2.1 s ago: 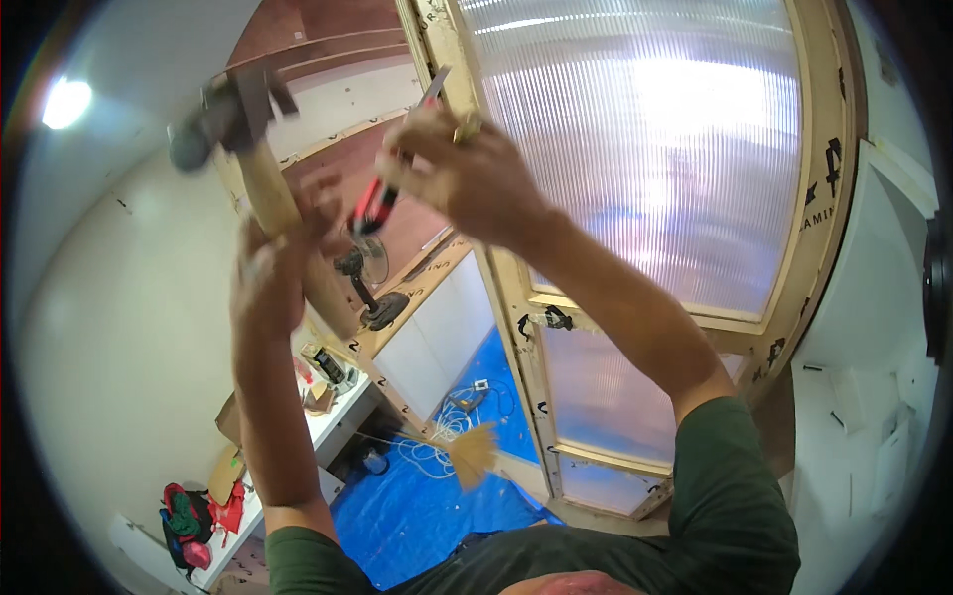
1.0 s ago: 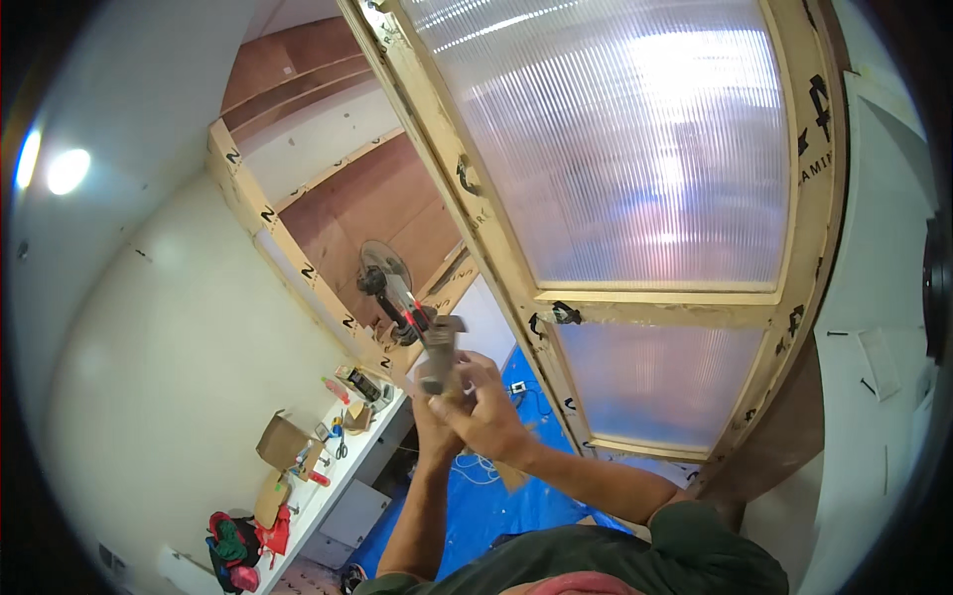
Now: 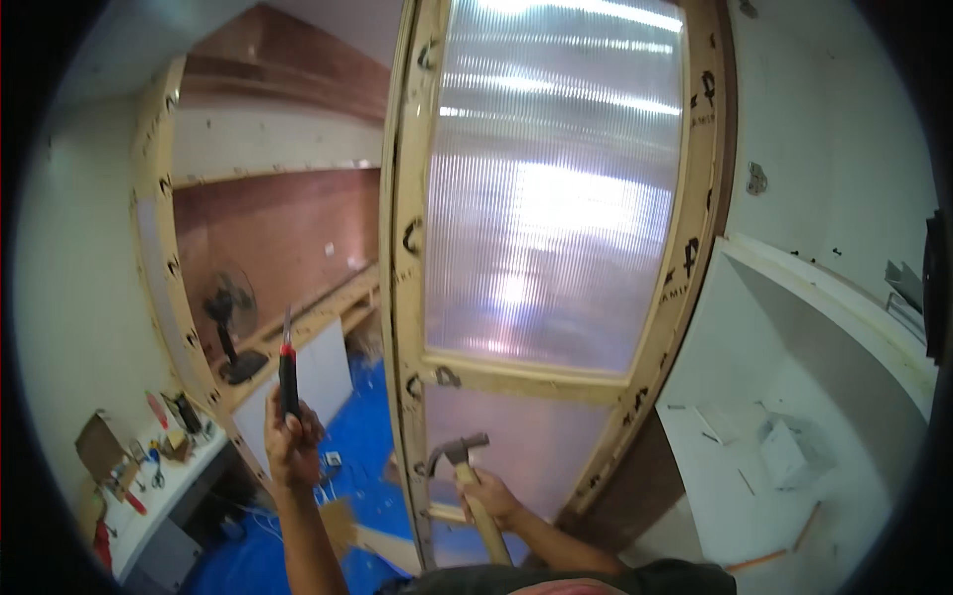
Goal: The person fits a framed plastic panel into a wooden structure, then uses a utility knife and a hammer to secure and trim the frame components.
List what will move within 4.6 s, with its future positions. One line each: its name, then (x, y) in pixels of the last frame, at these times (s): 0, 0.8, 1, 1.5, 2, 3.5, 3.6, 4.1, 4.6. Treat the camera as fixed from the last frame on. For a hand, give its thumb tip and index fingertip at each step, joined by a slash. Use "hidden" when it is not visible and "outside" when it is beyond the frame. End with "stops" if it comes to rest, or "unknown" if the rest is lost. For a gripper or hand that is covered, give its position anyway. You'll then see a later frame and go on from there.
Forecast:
claw hammer with wooden handle: (472, 491) (494, 487) (478, 493) (456, 510) (469, 544) (480, 509) (485, 493) (525, 288) (486, 226)
red and black utility knife: (287, 381) (321, 260) (350, 167) (409, 122) (417, 117) stops
left hand: (288, 419)/(285, 382) (312, 287)/(310, 252) (330, 187)/(347, 154) (393, 129)/(417, 110) (409, 123)/(429, 109) (409, 127)/(421, 112) stops
right hand: (460, 488)/(454, 478) (477, 487)/(483, 464) (460, 494)/(465, 473) (444, 509)/(452, 482) (454, 533)/(456, 514) (468, 506)/(458, 493) (474, 490)/(462, 476) (518, 276)/(516, 255) (484, 179)/(483, 183)

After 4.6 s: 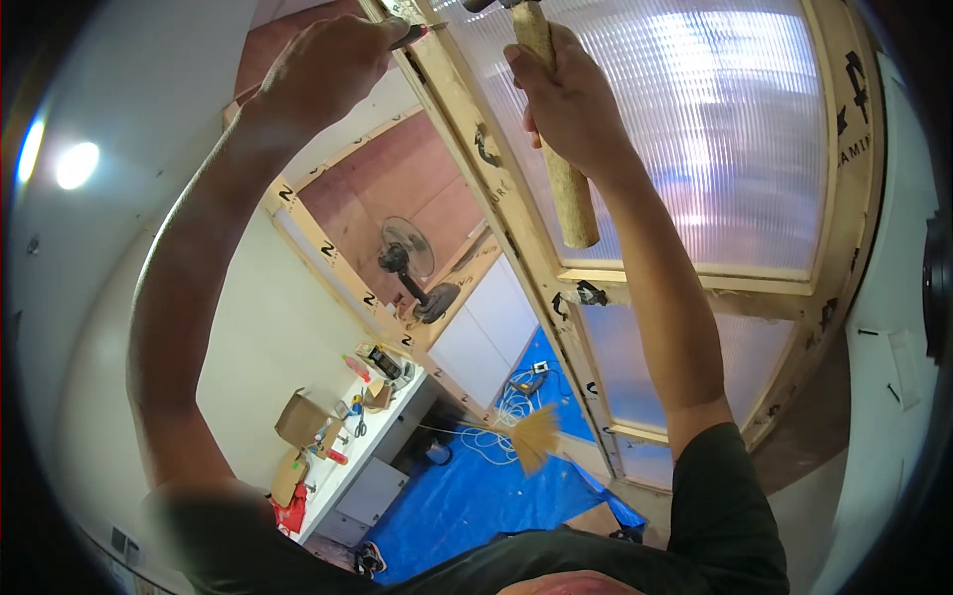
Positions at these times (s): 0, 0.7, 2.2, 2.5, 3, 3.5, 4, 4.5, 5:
claw hammer with wooden handle: (549, 104) (517, 98) (521, 101) (505, 98) (515, 102) (504, 105) (503, 102) (512, 103) (511, 103)
right hand: (507, 51)/(523, 54) (480, 56)/(497, 41) (480, 53)/(501, 36) (472, 59)/(493, 42) stops

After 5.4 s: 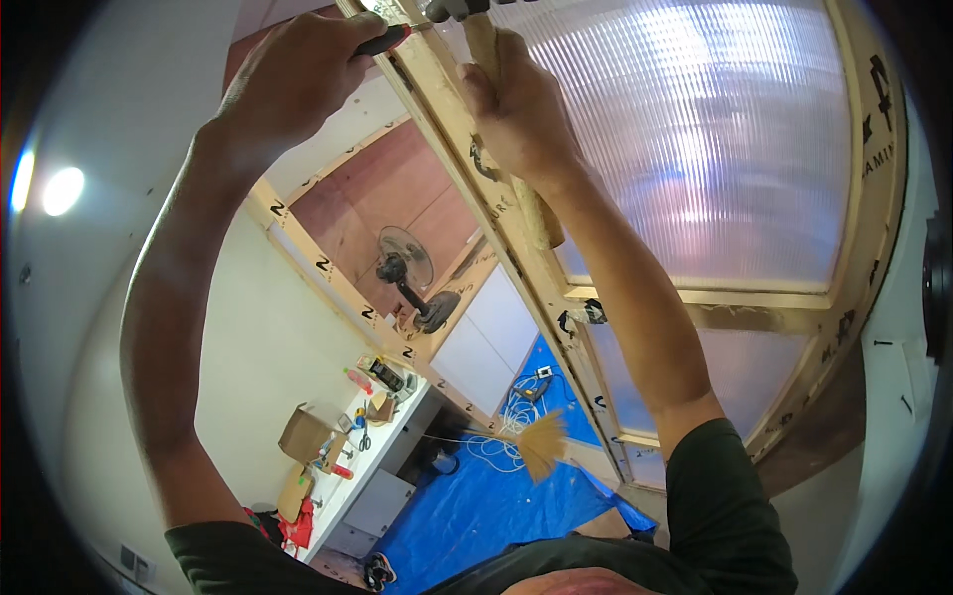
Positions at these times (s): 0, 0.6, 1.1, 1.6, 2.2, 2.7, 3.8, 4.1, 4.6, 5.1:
left hand: (367, 60)/(387, 25) (354, 56)/(371, 35) (355, 55)/(365, 45) (354, 54)/(371, 37) (353, 53)/(369, 40) (356, 59)/(371, 34) (358, 52)/(372, 36) (360, 58)/(374, 29) stops

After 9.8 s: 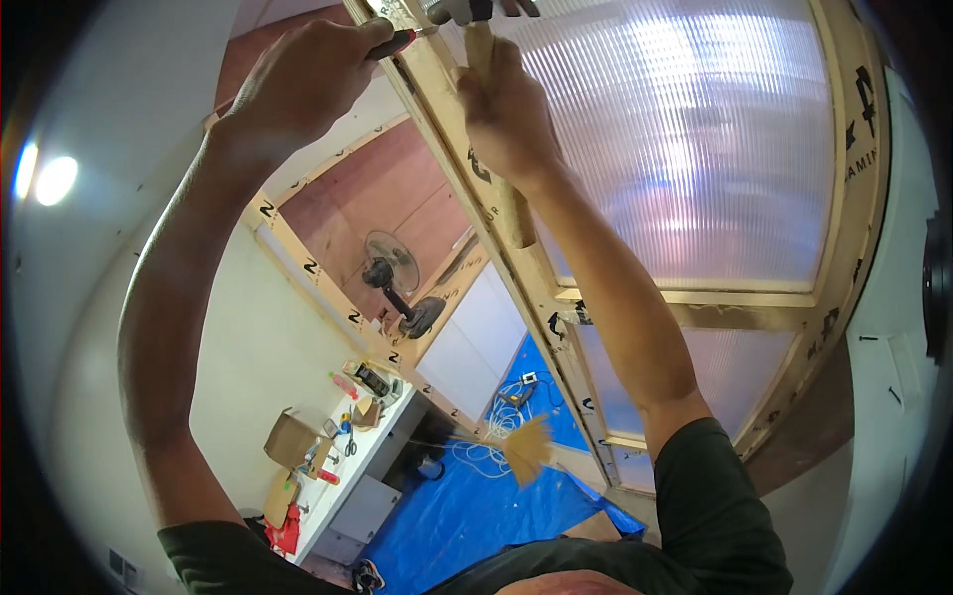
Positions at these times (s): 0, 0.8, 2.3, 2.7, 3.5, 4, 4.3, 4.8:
claw hammer with wooden handle: (494, 116) (504, 126) (508, 118) (519, 109) (513, 110) (506, 116) stops
left hand: (365, 59)/(379, 45) (376, 58)/(389, 32) (376, 58)/(391, 30) (377, 53)/(389, 29) (360, 63)/(364, 54) (363, 59)/(369, 50) (364, 49)/(367, 48) (380, 53)/(392, 27)
right hand: (466, 70)/(487, 51) (472, 78)/(496, 63) (472, 64)/(494, 53) (485, 53)/(500, 36) (466, 65)/(491, 47) stops

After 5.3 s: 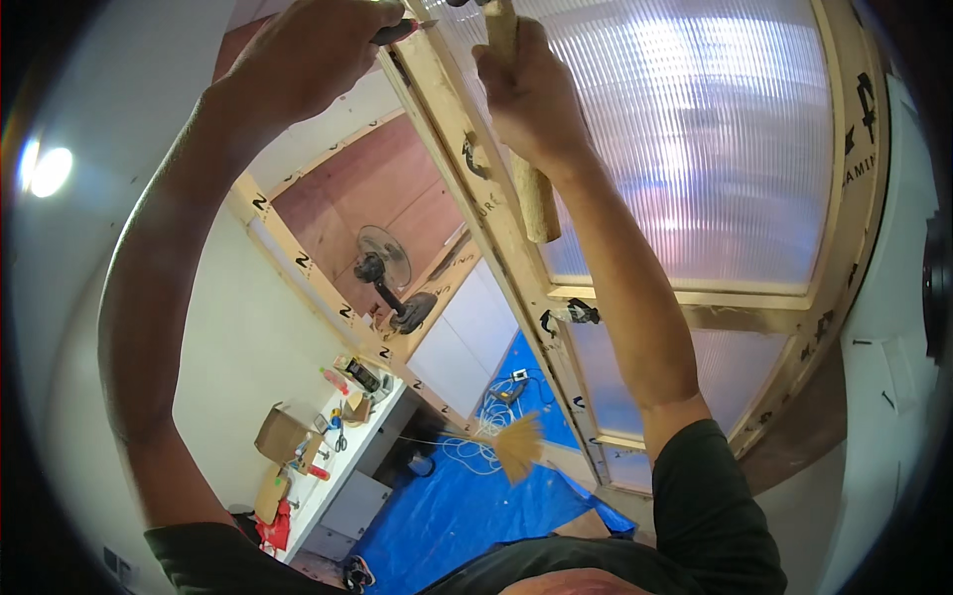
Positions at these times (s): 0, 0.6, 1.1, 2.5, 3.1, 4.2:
claw hammer with wooden handle: (517, 104) (620, 164) (657, 339) hidden hidden hidden
red and black utility knife: (393, 33) (390, 214) (400, 328) hidden hidden hidden
left hand: (382, 42)/(394, 18) outside (401, 349)/(402, 323) unknown
right hand: (472, 54)/(496, 43) (599, 135)/(606, 109) (658, 316)/(657, 281) unknown

